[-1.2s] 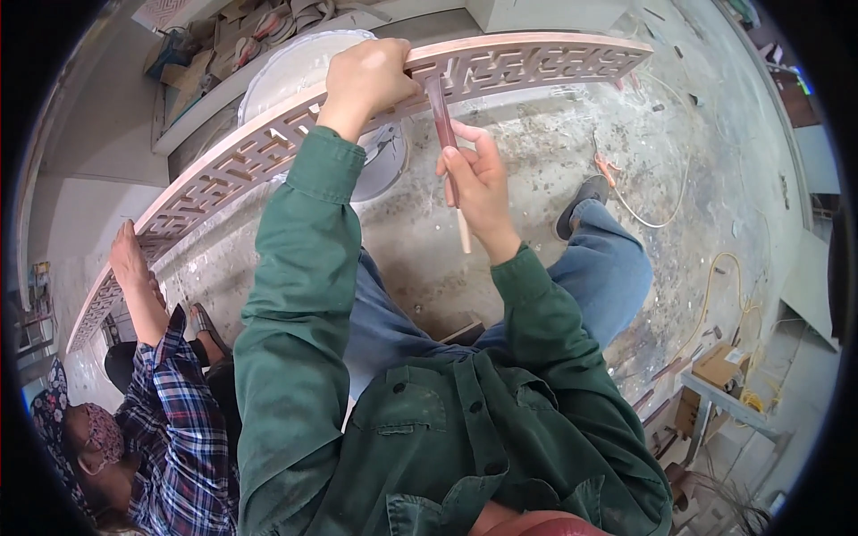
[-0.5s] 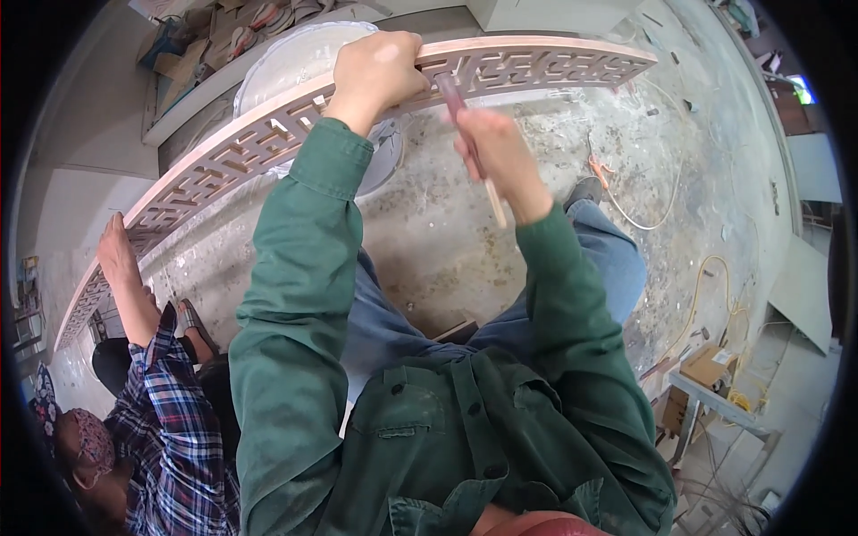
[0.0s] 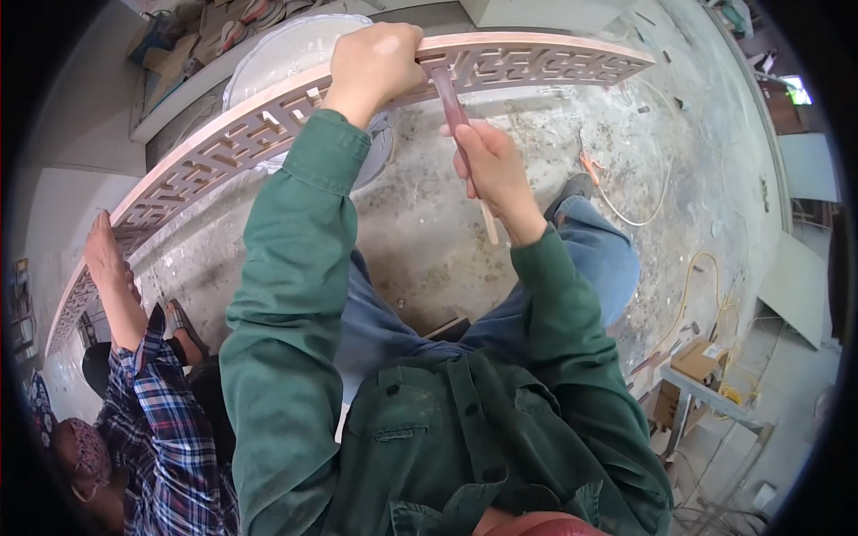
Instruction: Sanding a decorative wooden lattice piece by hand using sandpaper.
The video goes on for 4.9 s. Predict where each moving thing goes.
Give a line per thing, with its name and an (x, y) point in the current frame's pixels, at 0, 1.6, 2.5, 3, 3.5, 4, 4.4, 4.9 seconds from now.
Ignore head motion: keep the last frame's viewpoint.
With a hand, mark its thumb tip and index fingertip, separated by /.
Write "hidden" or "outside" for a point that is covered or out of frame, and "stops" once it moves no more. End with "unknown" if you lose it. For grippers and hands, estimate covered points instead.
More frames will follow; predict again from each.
sandpaper-wrapped wooden stick: (461, 141) (459, 129) (465, 125) (455, 172) (483, 111) (469, 82) (468, 79) (473, 98)
right hand: (460, 114)/(442, 124) (447, 103)/(439, 114) (459, 98)/(442, 108) (463, 171)/(463, 175) (480, 137)/(488, 131) (475, 106)/(475, 107) (473, 101)/(474, 104) (469, 124)/(478, 117)

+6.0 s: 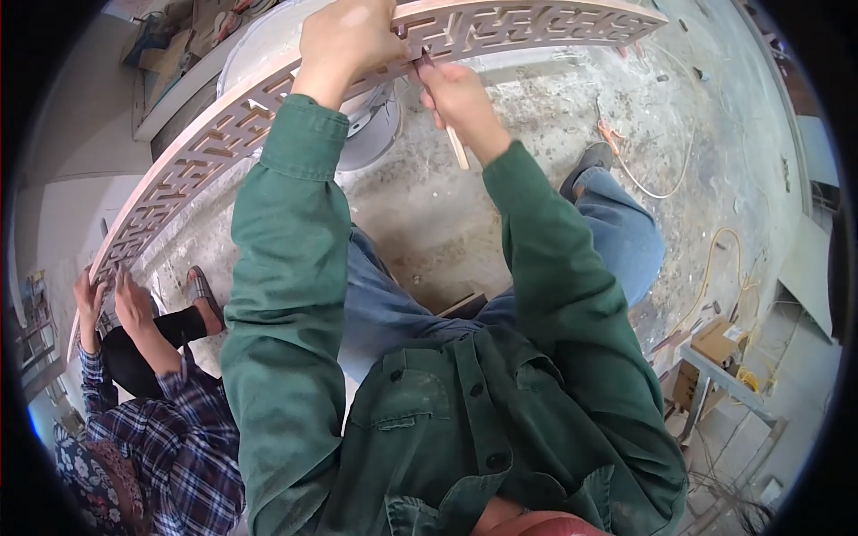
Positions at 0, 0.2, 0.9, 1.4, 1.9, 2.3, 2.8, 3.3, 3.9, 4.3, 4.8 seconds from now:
sandpaper-wrapped wooden stick: (436, 96) (435, 130) (448, 104) (468, 117) (463, 122) (448, 122) (437, 131) (442, 124) (442, 92) (465, 87) (464, 88)
left hand: (409, 50)/(389, 39) (405, 43)/(387, 38) (412, 40)/(398, 26) (391, 39)/(373, 32) (398, 37)/(380, 29) (396, 40)/(379, 29) (396, 38)/(378, 30) (404, 40)/(380, 30) (405, 39)/(383, 29) (400, 34)/(382, 27) (397, 34)/(380, 27)
right hand: (425, 74)/(416, 92) (424, 106)/(416, 124) (441, 77)/(425, 91) (461, 85)/(443, 95) (461, 99)/(442, 111) (443, 96)/(424, 112) (432, 110)/(416, 127) (432, 93)/(416, 112) (432, 65)/(418, 83) (455, 57)/(437, 73) (452, 59)/(434, 74)

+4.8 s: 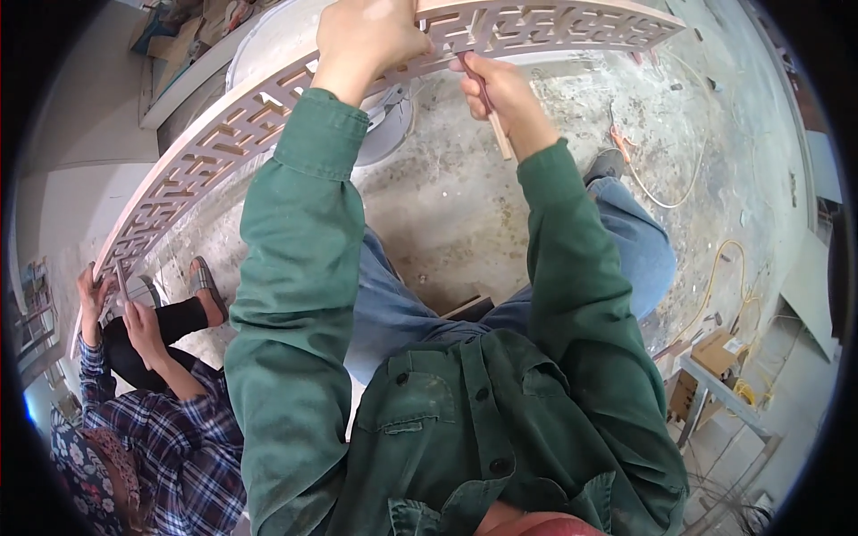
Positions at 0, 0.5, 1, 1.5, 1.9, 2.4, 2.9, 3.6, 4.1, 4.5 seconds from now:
sandpaper-wrapped wooden stick: (481, 91) (476, 103) (468, 114) (444, 129) (442, 120) (461, 124) (488, 100) (486, 155) (556, 10) (549, 10)
left hand: (415, 33)/(397, 25) (418, 36)/(398, 25) (416, 33)/(398, 21) (429, 47)/(405, 30) (430, 46)/(404, 28) (427, 43)/(401, 26) (422, 40)/(406, 23) (423, 42)/(400, 23) (466, 106)/(466, 59) (442, 125)/(430, 61)
right hand: (470, 61)/(451, 75) (470, 74)/(452, 89) (463, 89)/(448, 106) (442, 109)/(429, 128) (434, 91)/(421, 110) (463, 99)/(448, 119) (474, 78)/(462, 97) (488, 141)/(486, 161) (539, 13)/outside (539, 17)/outside

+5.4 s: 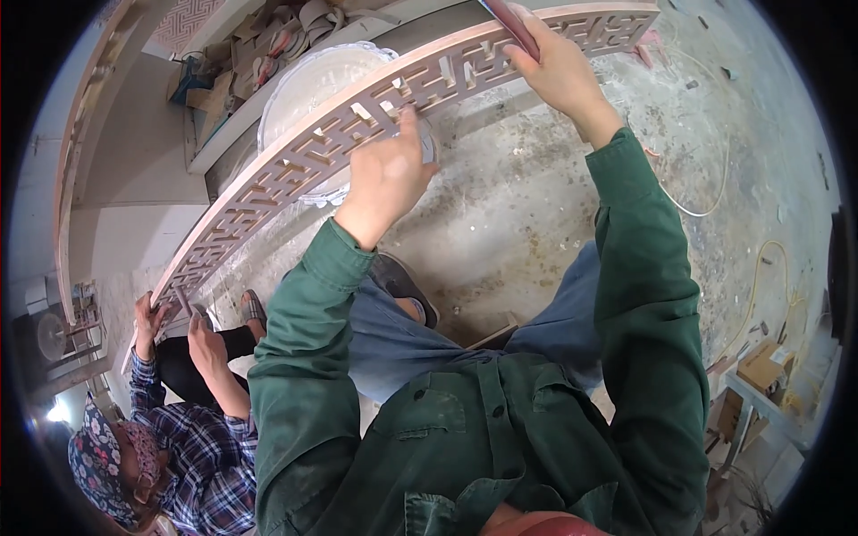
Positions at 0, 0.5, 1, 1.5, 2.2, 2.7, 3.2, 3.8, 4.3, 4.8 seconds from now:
sandpaper-wrapped wooden stick: (523, 36) (523, 40) (515, 29) (405, 124) (455, 116) (450, 88) (465, 94) (465, 88) (462, 76) (451, 95)
left hand: (432, 165)/(405, 110) (462, 166)/(407, 104) (442, 132)/(413, 77) (385, 113)/(412, 100) (365, 94)/(356, 85) (391, 102)/(361, 101) (415, 96)/(396, 86) (413, 89)/(401, 81) (418, 87)/(403, 82) (414, 96)/(386, 92)
right hand: (511, 49)/(519, 7) (507, 51)/(513, 11) (497, 42)/(498, 12) (405, 159)/(385, 141) (469, 133)/(430, 94) (488, 108)/(441, 78) (492, 117)/(447, 69) (492, 112)/(452, 79) (475, 92)/(440, 63) (468, 119)/(435, 84)

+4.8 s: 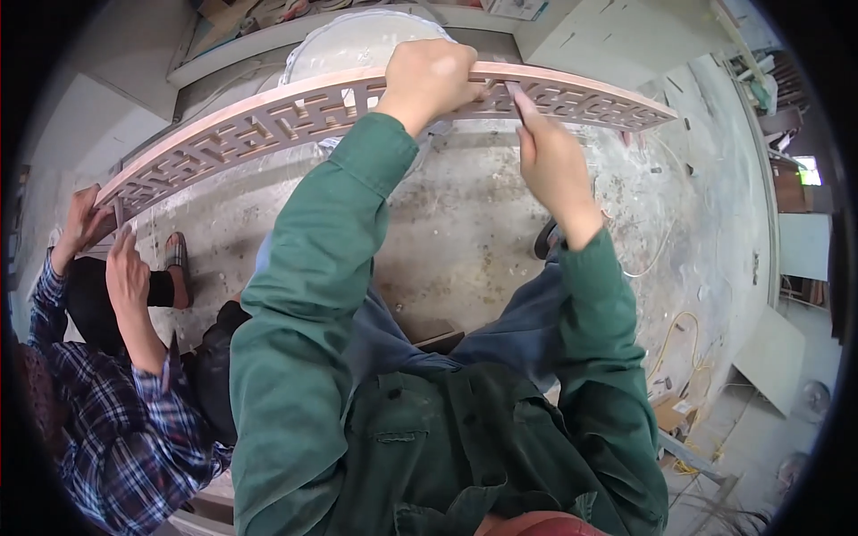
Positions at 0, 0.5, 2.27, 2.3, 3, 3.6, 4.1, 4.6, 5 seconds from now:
sandpaper-wrapped wooden stick: (523, 107) (524, 125) (519, 101) (517, 103) (485, 129) (494, 104) (494, 90) (498, 112) (489, 108)
left hand: (484, 92)/(460, 76) (478, 93)/(456, 75) (488, 93)/(465, 77) (486, 93)/(463, 77) (457, 90)/(445, 75) (454, 88)/(446, 71) (454, 90)/(449, 74) stops
right hand: (525, 131)/(516, 92) (526, 154)/(520, 113) (525, 126)/(519, 86) (525, 133)/(519, 91) (493, 156)/(494, 116) (497, 143)/(490, 95) (501, 127)/(494, 74) (500, 147)/(497, 100) (494, 141)/(490, 88)

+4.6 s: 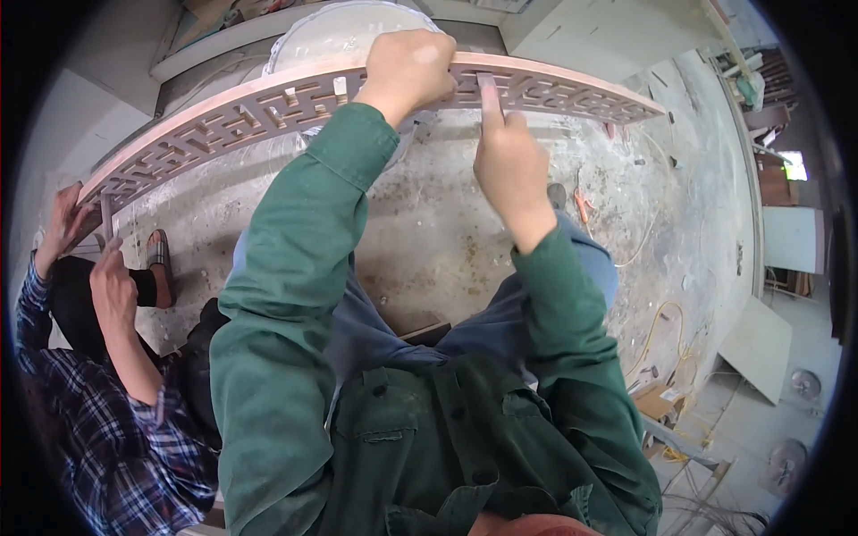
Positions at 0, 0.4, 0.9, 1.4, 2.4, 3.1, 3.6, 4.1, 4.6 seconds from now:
sandpaper-wrapped wooden stick: (489, 99) (481, 95) (477, 113) (488, 103) (482, 87) (481, 81) (489, 189) (524, 181) (512, 172)
left hand: (444, 82)/(440, 63) (442, 83)/(438, 65) (439, 81)/(434, 63) (441, 78)/(436, 63) (444, 84)/(435, 66) (444, 81)/(439, 66) (453, 73)/(477, 62) (477, 117)/(492, 86) (519, 157)/(515, 162)
right hand: (491, 134)/(488, 87) (485, 128)/(482, 75) (476, 154)/(480, 106) (487, 142)/(484, 89) (483, 127)/(485, 83) (486, 123)/(486, 74) (489, 216)/(490, 182) (542, 195)/(520, 159) (516, 192)/(504, 174)

